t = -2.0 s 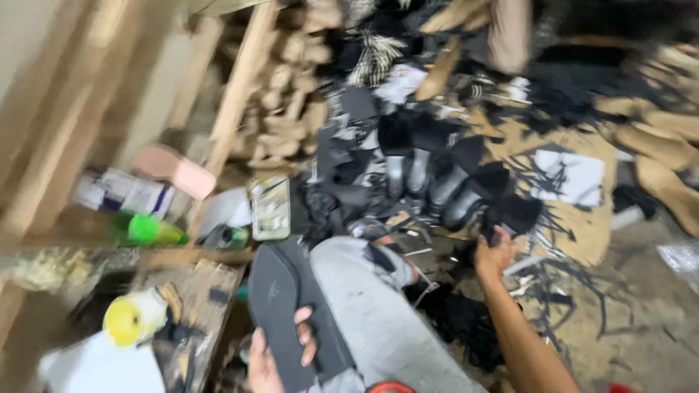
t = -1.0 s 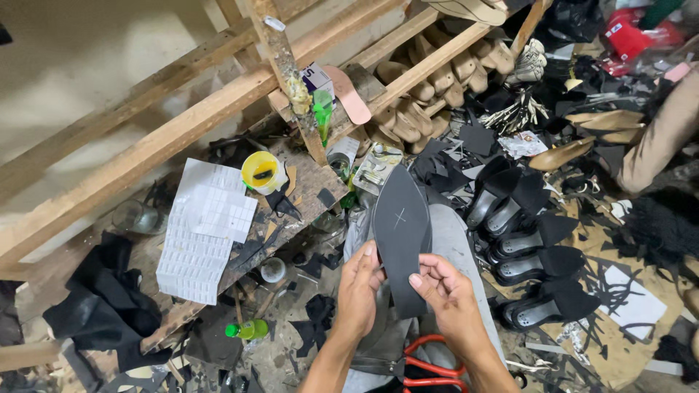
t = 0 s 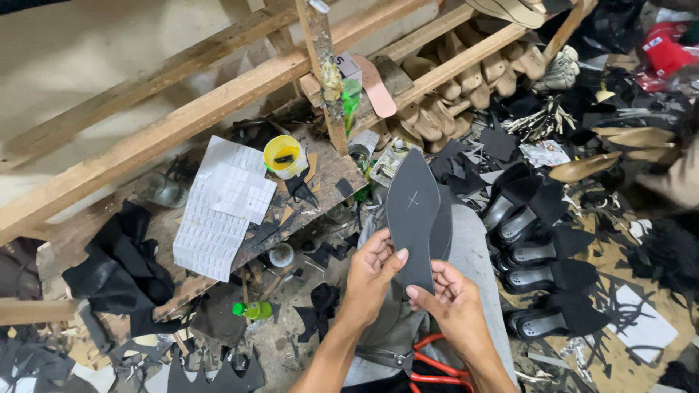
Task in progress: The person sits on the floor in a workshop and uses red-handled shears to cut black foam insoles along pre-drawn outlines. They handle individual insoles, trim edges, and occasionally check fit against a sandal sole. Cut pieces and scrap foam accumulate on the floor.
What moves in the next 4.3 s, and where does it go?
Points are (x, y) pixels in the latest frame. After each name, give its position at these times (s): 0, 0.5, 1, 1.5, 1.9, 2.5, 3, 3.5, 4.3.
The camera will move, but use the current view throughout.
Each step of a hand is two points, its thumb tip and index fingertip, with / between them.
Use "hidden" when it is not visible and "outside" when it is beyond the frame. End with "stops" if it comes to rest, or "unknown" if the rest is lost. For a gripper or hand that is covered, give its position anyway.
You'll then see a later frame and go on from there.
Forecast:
black foam insole with X mark: (414, 218) (378, 207) (365, 199) (327, 177) (347, 173) stops
black foam piece with drawn insole outline: (441, 229) (441, 229) (441, 229) (441, 229) (452, 214) (455, 206) (368, 218) (377, 226) (379, 226)
red-handled shears: (415, 362) (415, 362) (415, 362) (413, 360) (464, 334) (540, 272) (471, 270) (437, 278) (436, 278)
left hand: (403, 252)/(405, 229) (377, 236)/(375, 215) (368, 231)/(362, 210) (328, 201)/(306, 183) (440, 188)/(435, 181) (414, 208)/(406, 192) (408, 223)/(391, 202) (413, 226)/(401, 219) (413, 224)/(406, 217)
right hand: (411, 290)/(414, 267) (434, 270)/(419, 259) (429, 293)/(421, 277) (438, 360)/(429, 343) (492, 346)/(472, 320) (490, 279)/(508, 265) (451, 279)/(451, 285) (422, 291)/(425, 277) (428, 281)/(429, 295)

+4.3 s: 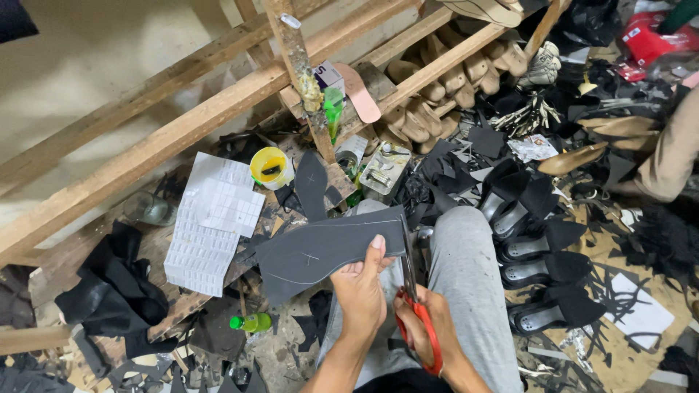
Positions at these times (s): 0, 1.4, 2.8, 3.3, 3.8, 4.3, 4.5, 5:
black foam piece with drawn insole outline: (330, 251) (356, 198) (358, 190) (375, 208) (378, 207) (388, 232) (389, 237) (386, 249)
red-handled shears: (412, 293) (422, 304) (421, 300) (426, 297) (427, 300) (441, 304) stops
left hand: (377, 242)/(369, 235) (380, 236)/(377, 204) (395, 241)/(385, 204) (407, 263)/(400, 223) (411, 263)/(402, 221) (408, 261)/(400, 232) (410, 265)/(402, 235) (404, 248)/(395, 230)
right hand: (397, 299)/(400, 313) (409, 325)/(417, 294) (408, 307)/(413, 317) (407, 296)/(412, 301) (413, 300)/(419, 316) (418, 296)/(409, 276) (418, 295)/(412, 283) (418, 313)/(408, 298)

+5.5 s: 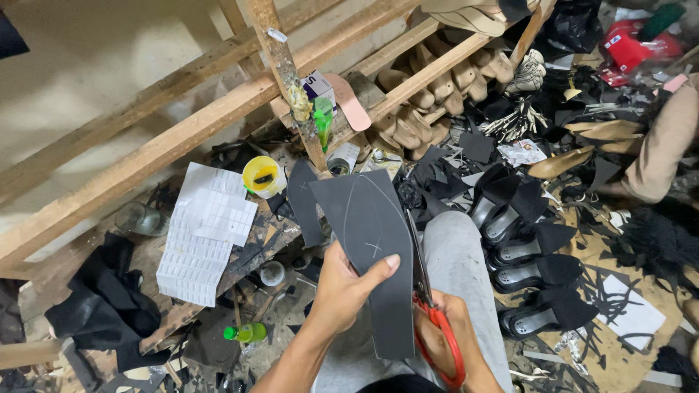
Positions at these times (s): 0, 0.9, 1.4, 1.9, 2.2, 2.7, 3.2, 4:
black foam piece with drawn insole outline: (375, 259) (382, 277) (378, 274) (386, 290) (380, 282) (386, 296) (389, 305) (380, 305)
left hand: (393, 259)/(386, 240) (397, 264)/(395, 252) (390, 255)/(385, 243) (401, 264)/(396, 250) (393, 254)/(390, 239) (400, 264)/(397, 253) (404, 274)/(402, 260) (399, 280)/(397, 263)
right hand: (410, 303)/(403, 315) (413, 314)/(412, 317) (410, 313)/(415, 327) (413, 311)/(403, 297) (413, 311)/(417, 323) (412, 308)/(403, 290) (416, 306)/(402, 291) (414, 310)/(404, 303)

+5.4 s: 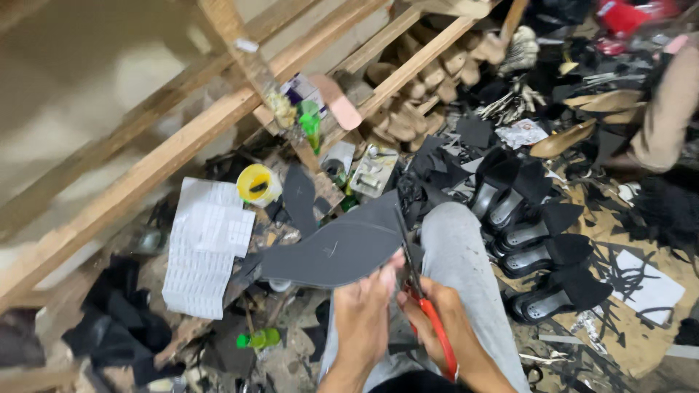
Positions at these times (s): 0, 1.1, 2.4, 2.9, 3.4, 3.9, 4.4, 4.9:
black foam piece with drawn insole outline: (331, 250) (316, 241) (317, 240) (327, 215) (331, 204) (331, 191) (334, 183) (333, 183)
red-handled shears: (417, 290) (421, 279) (413, 275) (415, 254) (418, 253) stops
left hand: (391, 272)/(384, 249) (380, 238)/(374, 234) (376, 236)/(367, 235) (383, 221)/(371, 211) (384, 216)/(378, 212) (380, 214)/(376, 204) stops
right hand: (400, 297)/(406, 305) (405, 296)/(411, 307) (395, 282)/(398, 288) (399, 264)/(403, 273) (404, 261)/(408, 273) (406, 264)/(420, 280) (410, 265)/(425, 280) (412, 265)/(428, 281)

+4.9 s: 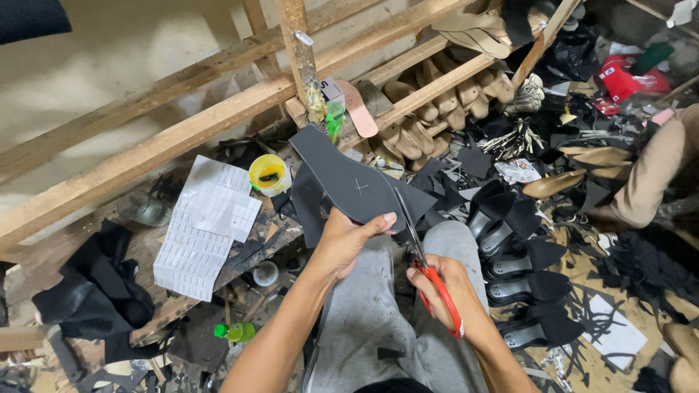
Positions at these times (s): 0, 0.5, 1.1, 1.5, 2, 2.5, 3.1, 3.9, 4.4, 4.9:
black foam piece with drawn insole outline: (351, 180) (361, 187) (367, 192) (370, 194) (368, 198) (385, 209) (388, 215) (387, 222) (396, 238) (399, 247)
red-handled shears: (422, 262) (423, 263) (422, 259) (425, 261) (420, 266) (427, 265) (424, 266) (427, 273) (425, 274) (433, 279)
left hand: (391, 218)/(387, 208) (392, 217)/(389, 204) (399, 222)/(395, 210) (397, 226)/(395, 213) (385, 214)/(383, 204) (397, 232)/(395, 222) (400, 241)/(398, 230) (399, 243)/(396, 231) (395, 225)/(397, 218) (396, 222)/(398, 218)
right hand: (411, 270)/(423, 288) (411, 271)/(423, 287) (410, 266)/(424, 287) (412, 267)/(425, 287) (410, 273)/(423, 292) (415, 270)/(424, 289) (411, 276)/(412, 277) (415, 281)/(425, 296) (412, 277)/(411, 283) (422, 276)/(411, 276)

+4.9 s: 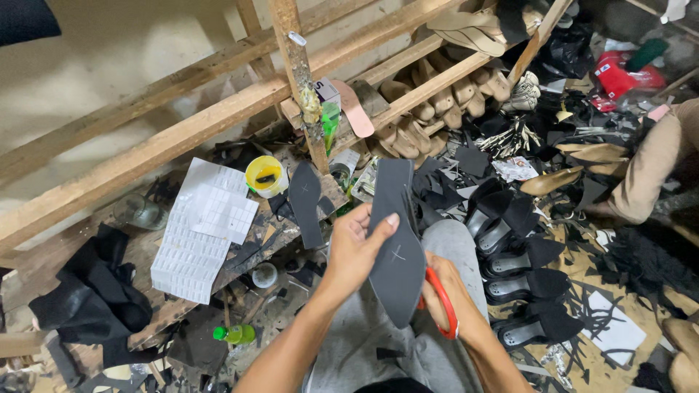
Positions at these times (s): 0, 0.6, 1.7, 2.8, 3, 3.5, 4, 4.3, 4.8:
black foam piece with drawn insole outline: (395, 243) (400, 254) (414, 286) (369, 256) (390, 264) (425, 293) (450, 289) (449, 283) (464, 302)
red-handled shears: (430, 275) (437, 298) (420, 253) (372, 389) outside outside outside outside outside
left hand: (392, 218)/(394, 215) (389, 211)/(393, 210) (396, 216)/(400, 216) (370, 295)/(370, 244) (388, 301)/(390, 254) (419, 327)/(423, 276) (445, 308)/(449, 268) (444, 302)/(451, 272) (457, 313)/(468, 283)
right hand: (419, 272)/(408, 273) (413, 279)/(414, 280) (400, 274)/(406, 284) outside/(391, 372) outside/(390, 382) outside outside outside outside

